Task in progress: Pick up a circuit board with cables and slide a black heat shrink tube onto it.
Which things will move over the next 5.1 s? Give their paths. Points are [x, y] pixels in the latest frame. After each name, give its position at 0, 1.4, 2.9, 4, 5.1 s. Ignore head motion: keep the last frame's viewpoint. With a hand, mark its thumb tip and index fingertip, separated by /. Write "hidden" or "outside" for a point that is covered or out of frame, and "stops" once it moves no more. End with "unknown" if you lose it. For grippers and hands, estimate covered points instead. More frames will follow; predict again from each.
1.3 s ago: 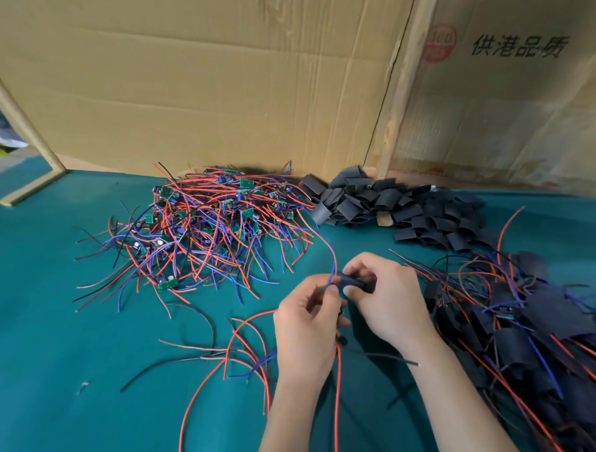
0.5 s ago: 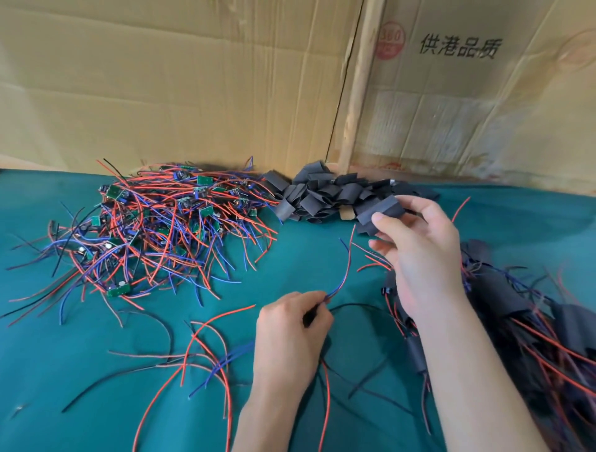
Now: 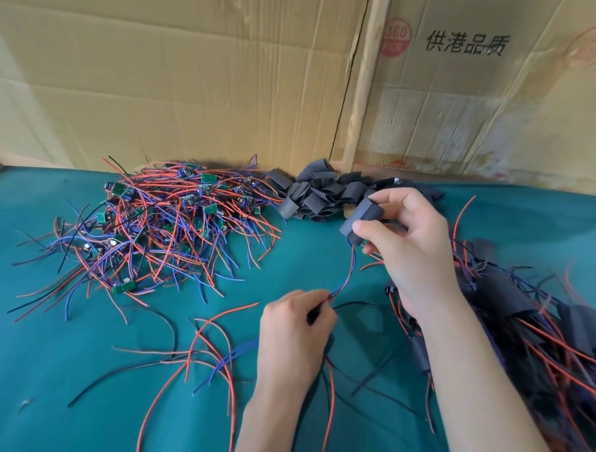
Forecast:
circuit board with cables: [317, 312] [295, 297] [314, 288] [321, 286] [442, 262]
black heat shrink tube: [360, 221] [339, 246] [325, 270] [327, 279] [442, 255]
left hand: [327, 305]/[334, 304] [308, 283]/[320, 283] [314, 297]/[305, 284] [310, 290]/[295, 277] [311, 291]/[314, 283]
right hand: [358, 224]/[369, 202] [342, 248]/[337, 233] [326, 262]/[318, 256] [326, 270]/[322, 271] [418, 261]/[428, 225]

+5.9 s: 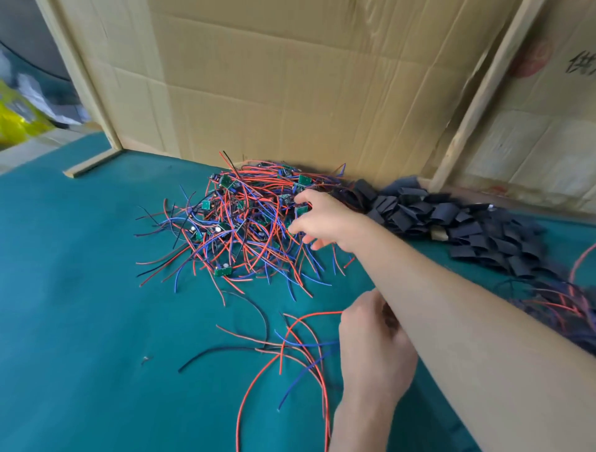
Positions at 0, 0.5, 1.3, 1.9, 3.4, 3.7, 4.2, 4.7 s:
circuit board with cables: [301, 212] [371, 203] [390, 294] [387, 305] [394, 314] [394, 314] [398, 322] [405, 330]
black heat shrink tube: hidden hidden hidden hidden [402, 304] [405, 290] [509, 230] [491, 236]
left hand: [401, 315]/[396, 325] [402, 307]/[410, 305] [378, 280]/[400, 287] [389, 284]/[398, 304] [391, 290]/[403, 302] [395, 293]/[400, 307] [409, 313]/[423, 309] [421, 320]/[429, 316]
right hand: [292, 230]/[293, 200] [366, 192]/[364, 193] [388, 286]/[381, 283] [392, 245]/[401, 232] [386, 309]/[383, 301] [393, 298]/[395, 282] [511, 227]/[523, 217] [487, 231]/[506, 225]

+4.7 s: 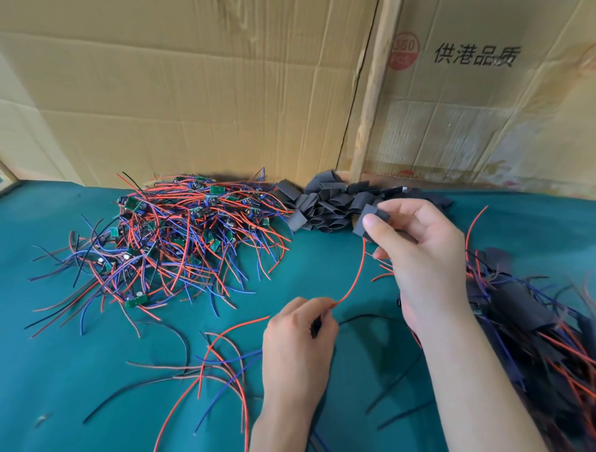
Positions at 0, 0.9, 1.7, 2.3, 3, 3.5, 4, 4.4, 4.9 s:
circuit board with cables: [318, 324] [318, 297] [373, 274] hidden hidden hidden hidden hidden hidden
black heat shrink tube: [371, 223] [325, 276] [372, 270] hidden hidden hidden hidden hidden hidden
circuit board with cables: hidden hidden hidden hidden [250, 233] [289, 257] [304, 310] [295, 315] [297, 311]
left hand: [330, 312]/[338, 306] [313, 308]/[313, 282] [337, 291]/[327, 310] [315, 311]/[319, 315] [296, 309]/[304, 298] [270, 279]/[287, 286] [294, 297]/[305, 295] [295, 304]/[302, 314] [295, 290]/[307, 295]
right hand: [367, 219]/[380, 211] [320, 272]/[323, 267] [362, 274]/[364, 266] [246, 258]/[226, 253] [247, 249]/[252, 246] [309, 293]/[295, 266] [372, 247]/[368, 231] [366, 235]/[378, 226] [321, 299]/[314, 268]

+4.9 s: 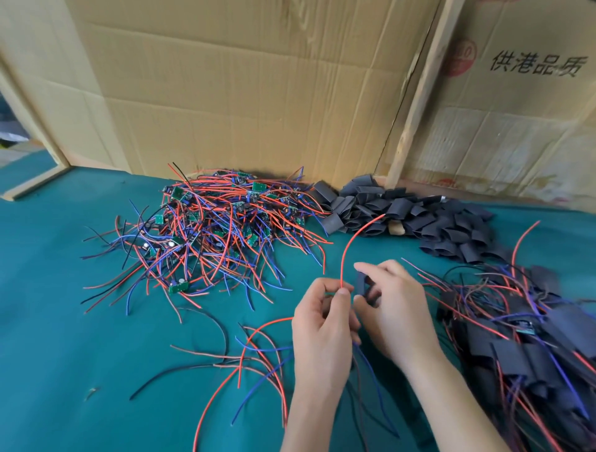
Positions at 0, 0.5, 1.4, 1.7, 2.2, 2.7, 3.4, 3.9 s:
circuit board with cables: [341, 312] [342, 310] [346, 310] [353, 311] [343, 306] [349, 306] [346, 301] [350, 296]
black heat shrink tube: [363, 284] [354, 285] [411, 233] [365, 274] [352, 291] [353, 292] [356, 285] [367, 282]
left hand: [340, 291]/[353, 297] [337, 294]/[352, 301] [357, 304]/[366, 312] [350, 319]/[371, 310] [335, 320]/[335, 263] [336, 325]/[344, 249] [353, 305]/[340, 261] [350, 305]/[354, 296]
right hand: [360, 303]/[353, 270] [347, 298]/[347, 266] [408, 233]/[411, 230] [357, 284]/[365, 265] [342, 300]/[349, 286] [336, 291]/[348, 295] [345, 291]/[344, 279] [363, 286]/[353, 274]

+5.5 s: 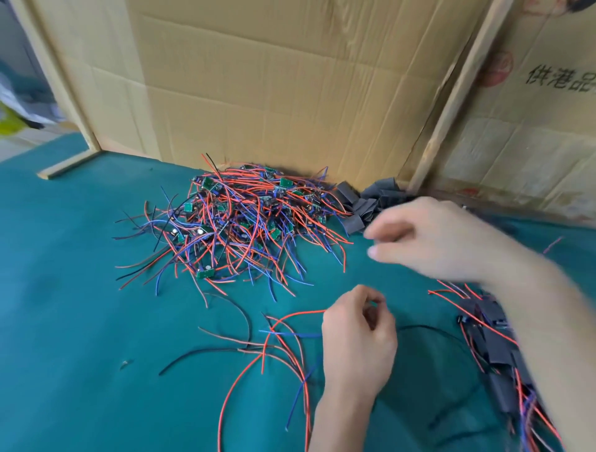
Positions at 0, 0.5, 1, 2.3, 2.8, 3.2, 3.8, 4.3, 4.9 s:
circuit board with cables: hidden hidden hidden [386, 288] [375, 305] [369, 304] [367, 307] [373, 313] [397, 330]
black heat shrink tube: hidden hidden hidden hidden hidden [404, 255] [388, 284] [398, 273] [439, 253]

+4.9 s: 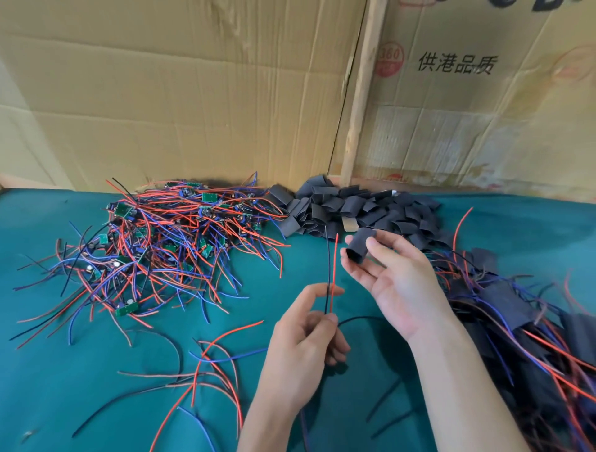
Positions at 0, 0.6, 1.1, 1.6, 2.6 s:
circuit board with cables: [324, 331] [329, 333] [326, 330] [309, 312] [312, 303]
black heat shrink tube: [360, 244] [356, 234] [348, 252] [311, 288] [316, 279]
left hand: [334, 317]/[349, 299] [337, 324]/[355, 308] [336, 315]/[355, 302] [310, 319]/[293, 262] [308, 313]/[297, 284]
right hand: [365, 243]/[365, 236] [361, 232]/[370, 232] [348, 250]/[361, 237] [311, 291]/[304, 271] [313, 276]/[318, 270]

